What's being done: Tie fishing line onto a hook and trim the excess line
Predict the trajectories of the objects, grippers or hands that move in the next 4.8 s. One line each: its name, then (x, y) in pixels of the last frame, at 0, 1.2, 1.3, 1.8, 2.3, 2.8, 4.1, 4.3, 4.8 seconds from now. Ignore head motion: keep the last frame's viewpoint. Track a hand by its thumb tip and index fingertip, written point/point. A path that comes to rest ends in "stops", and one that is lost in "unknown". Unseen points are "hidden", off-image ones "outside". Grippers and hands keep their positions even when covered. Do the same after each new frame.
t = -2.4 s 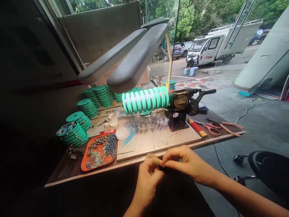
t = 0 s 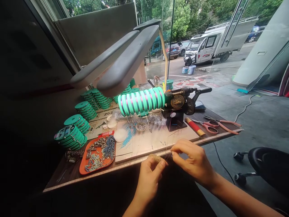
pink-handled pliers: (224, 124) (224, 124) (224, 124) (224, 124) (224, 124) (224, 124) (200, 147) (165, 178) (160, 185)
fishing line with small metal hook: (165, 158) (124, 159) (128, 163) (139, 167) (139, 168) (142, 182) (132, 197) (129, 200) (135, 197)
left hand: (167, 159)/(166, 165) (126, 155)/(125, 158) (128, 155)/(130, 156) (137, 165)/(138, 167) (139, 167)/(142, 167) (135, 182)/(144, 199) outside outside outside
right hand: (174, 150)/(174, 158) (126, 171)/(127, 175) (135, 176)/(131, 180) (145, 166)/(145, 167) (145, 180)/(141, 182) (147, 163)/(157, 173) (187, 163)/(183, 158) (165, 178)/(160, 178) (156, 197)/(160, 195)

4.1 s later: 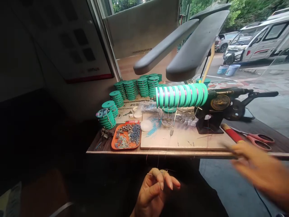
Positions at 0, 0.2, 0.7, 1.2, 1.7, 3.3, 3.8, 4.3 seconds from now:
pink-handled pliers: (239, 153) (188, 171) (182, 175) (288, 139) (276, 140) stops
red and yellow cylindrical tool: (232, 134) (232, 134) (232, 134) (232, 134) (230, 130) hidden (242, 202) (220, 174)
fishing line with small metal hook: (162, 172) (159, 173) (164, 174) (164, 168) (163, 171) hidden hidden (177, 157)
left hand: (160, 187)/(162, 189) (157, 185)/(161, 190) (175, 199)/(171, 201) (170, 191)/(169, 194) (168, 191)/(168, 193) unknown
right hand: (219, 165)/(215, 159) (191, 170)/(186, 169) (181, 182)/(186, 182) (269, 145)/(268, 140) (238, 136)/(232, 128) unknown

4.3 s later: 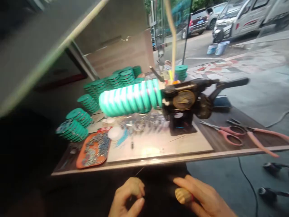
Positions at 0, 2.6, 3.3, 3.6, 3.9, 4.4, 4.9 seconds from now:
red and yellow cylindrical tool: (184, 196) (216, 134) (209, 139) stops
fishing line with small metal hook: (139, 181) hidden (105, 174) (114, 190) (114, 205) (117, 200) (117, 199)
right hand: (188, 193)/(175, 181) (213, 139)/(206, 133) unknown

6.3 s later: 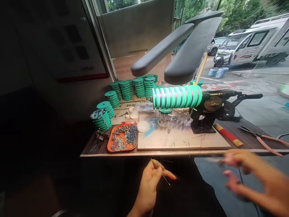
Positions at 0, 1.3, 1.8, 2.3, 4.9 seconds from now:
pink-handled scissors: (231, 169) (183, 177) (212, 158) (245, 137) (245, 137)
left hand: (162, 164)/(162, 170) (163, 167)/(164, 173) (164, 166)/(163, 172) (168, 170)/(163, 159) unknown
right hand: (231, 177)/(227, 162) (192, 182)/(195, 182) unknown

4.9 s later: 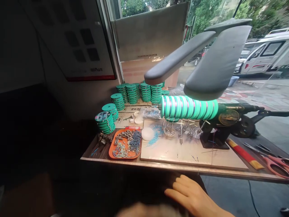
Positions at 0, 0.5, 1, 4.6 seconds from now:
right hand: (174, 191)/(167, 195) (175, 189)/(165, 187) (183, 191)/(180, 197) (178, 187)/(173, 189)

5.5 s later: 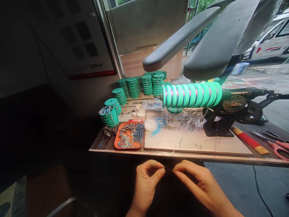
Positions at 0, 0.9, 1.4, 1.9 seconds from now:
fishing line with small metal hook: (168, 168) (168, 150) (154, 155) (179, 140)
left hand: (166, 170)/(164, 170) (155, 153)/(154, 154) (151, 156)/(150, 156) (176, 141)/(176, 143)
right hand: (178, 172)/(176, 178) (180, 143)/(176, 144) unknown

